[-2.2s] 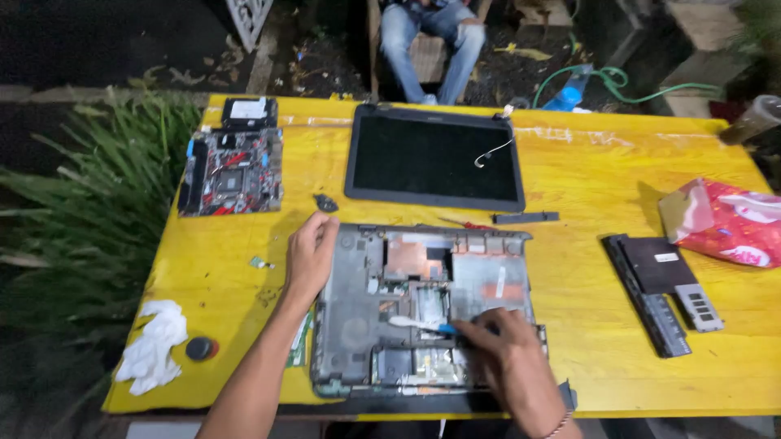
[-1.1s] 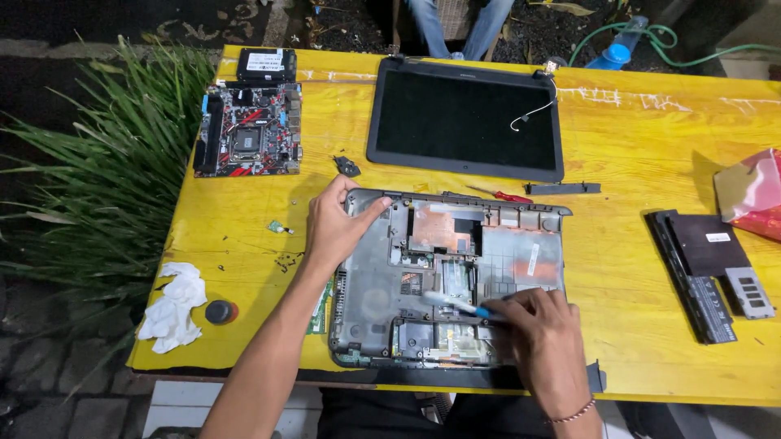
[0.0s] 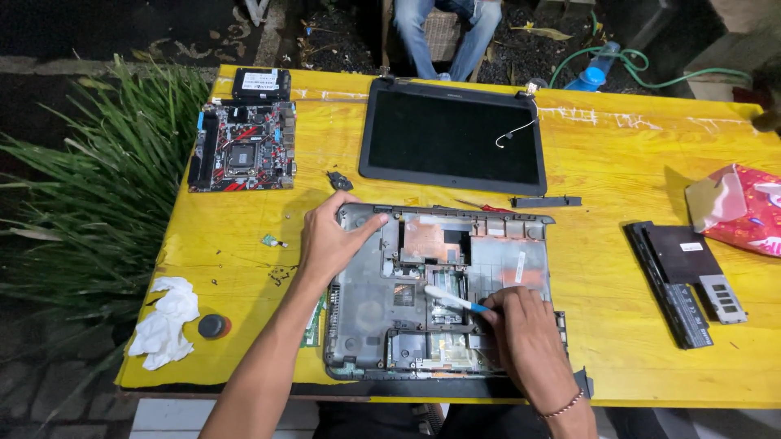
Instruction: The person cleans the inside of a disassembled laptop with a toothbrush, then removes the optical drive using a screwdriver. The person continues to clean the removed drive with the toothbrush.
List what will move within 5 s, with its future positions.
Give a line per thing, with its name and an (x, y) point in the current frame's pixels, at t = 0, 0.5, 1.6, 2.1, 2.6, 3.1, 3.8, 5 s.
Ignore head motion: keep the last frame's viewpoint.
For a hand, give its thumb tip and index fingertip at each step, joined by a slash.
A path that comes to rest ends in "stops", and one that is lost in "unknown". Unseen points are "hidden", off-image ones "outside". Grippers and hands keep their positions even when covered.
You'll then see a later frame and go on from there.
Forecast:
white and blue toothbrush: (477, 309) (484, 296) (510, 302) (521, 314) (525, 298) (527, 289) (548, 315) (560, 324)
right hand: (485, 316)/(493, 308) (494, 308)/(500, 296) (517, 316)/(523, 305) (528, 330)/(532, 312) (532, 310)/(533, 292) (534, 305)/(536, 291) (555, 326)/(559, 317) (568, 326)/(575, 325)

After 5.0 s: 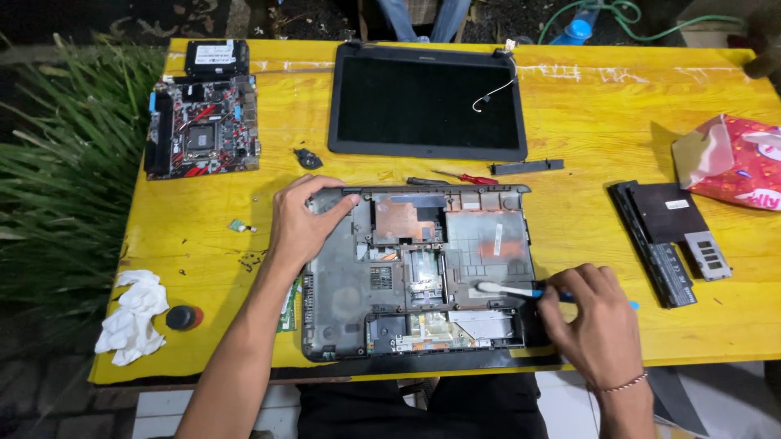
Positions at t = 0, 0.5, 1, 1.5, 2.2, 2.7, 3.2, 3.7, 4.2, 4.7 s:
white and blue toothbrush: (539, 293) (495, 299) (478, 301) (469, 303) (457, 284) (463, 299) (447, 297) (424, 300) (428, 299) (460, 305)
right hand: (548, 294)/(555, 293) (501, 297)/(507, 298) (481, 300)/(494, 301) (470, 303)/(479, 294) (459, 283)/(471, 279) (465, 297)/(473, 292) (450, 294)/(456, 290) (425, 299)/(436, 296) (433, 300)/(440, 294) (470, 316)/(468, 297)

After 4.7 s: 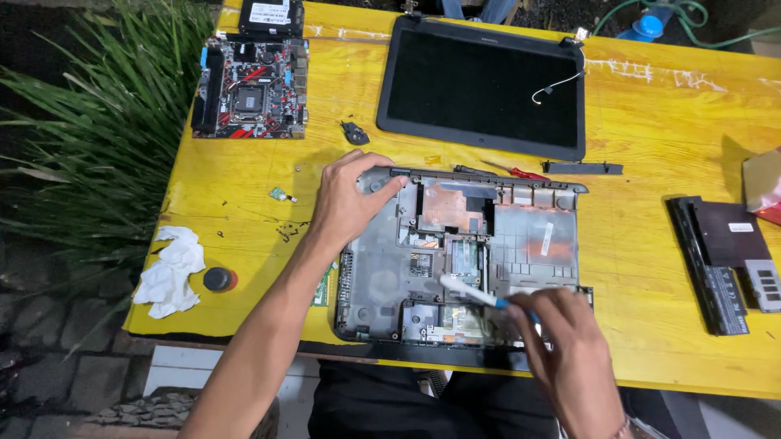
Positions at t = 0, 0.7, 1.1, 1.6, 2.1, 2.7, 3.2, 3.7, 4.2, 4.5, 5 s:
white and blue toothbrush: (502, 304) (535, 327) (558, 328) (590, 329) (565, 295) (553, 276) (541, 179) (551, 170) (558, 183) (560, 178) (548, 183)
left hand: (405, 179)/(393, 166) (403, 181)/(393, 164) (405, 181)/(395, 166) (405, 180)/(394, 166) (404, 180)/(395, 166) (405, 181)/(395, 164) (401, 179)/(394, 168) (402, 183)/(394, 165) (436, 171)/(434, 180) stops
right hand: (511, 316)/(511, 296) (540, 342)/(543, 319) (559, 346)/(565, 322) (596, 341)/(600, 326) (569, 308)/(574, 295) (559, 288)/(562, 276) (544, 169)/(555, 176) (554, 155)/(569, 174) (563, 163)/(571, 173) (565, 160)/(573, 167) (557, 162)/(565, 172)

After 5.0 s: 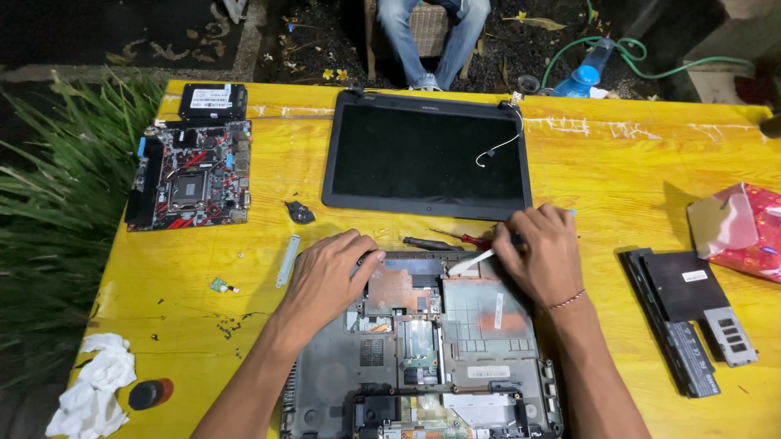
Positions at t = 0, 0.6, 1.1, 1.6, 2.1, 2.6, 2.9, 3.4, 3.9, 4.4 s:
white and blue toothbrush: (497, 250) (505, 246) (489, 255) (493, 232) (421, 321) (407, 282) (474, 260) (470, 252) (480, 252) (532, 256)
left hand: (380, 255)/(374, 260) (376, 251)/(371, 261) (373, 252)/(368, 259) (363, 251)/(367, 255) (360, 254)/(364, 251) (355, 249)/(362, 250) (353, 250)/(347, 265) (355, 251)/(349, 264) (357, 249)/(356, 262) (357, 249)/(359, 259)
right hand: (503, 229)/(511, 238) (512, 224)/(519, 234) (494, 231)/(505, 243) (496, 241)/(497, 229) (450, 347)/(421, 305) (426, 302)/(407, 267) (502, 277)/(478, 262) (497, 266)/(472, 248) (506, 260)/(483, 249) (554, 267)/(537, 259)

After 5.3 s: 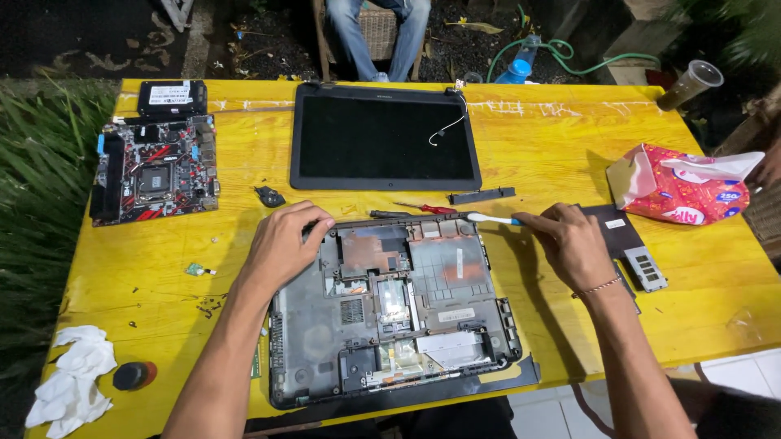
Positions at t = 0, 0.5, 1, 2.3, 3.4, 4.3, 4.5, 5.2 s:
white and blue toothbrush: (516, 222) (520, 249) (508, 242) (480, 237) (460, 236) (441, 245) (431, 252) (455, 222)
right hand: (537, 230)/(520, 220) (544, 268)/(525, 247) (527, 253)/(514, 239) (500, 246)/(486, 237) (484, 247)/(466, 237) (460, 259)/(444, 245) (447, 266)/(432, 255) (476, 240)/(462, 220)

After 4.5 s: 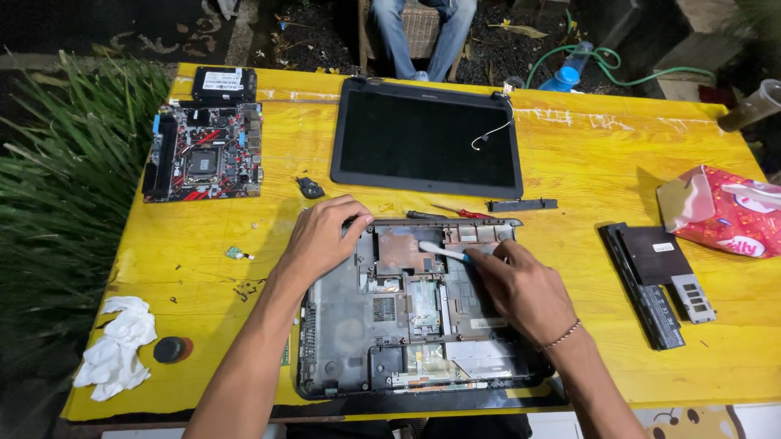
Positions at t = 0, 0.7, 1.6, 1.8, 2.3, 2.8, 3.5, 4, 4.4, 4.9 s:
white and blue toothbrush: (467, 257) (495, 229) (428, 217) (399, 222) (387, 228) (377, 282) (376, 320) (377, 379) (494, 388) (452, 438)
left hand: (366, 217)/(369, 226) (366, 217)/(369, 226) (331, 187)/(365, 207) (326, 187)/(366, 203) (325, 186)/(366, 205) (324, 184)/(362, 208) (352, 203)/(353, 221) (356, 207)/(356, 223) (374, 220)/(366, 209) (394, 334)/(390, 310)
right hand: (483, 274)/(468, 261) (516, 250)/(503, 228) (444, 224)/(435, 217) (414, 225)/(406, 221) (405, 231)/(396, 228) (392, 288)/(381, 282) (393, 327)/(380, 313) (399, 398)/(381, 372) (505, 402)/(496, 383) outside/(449, 435)

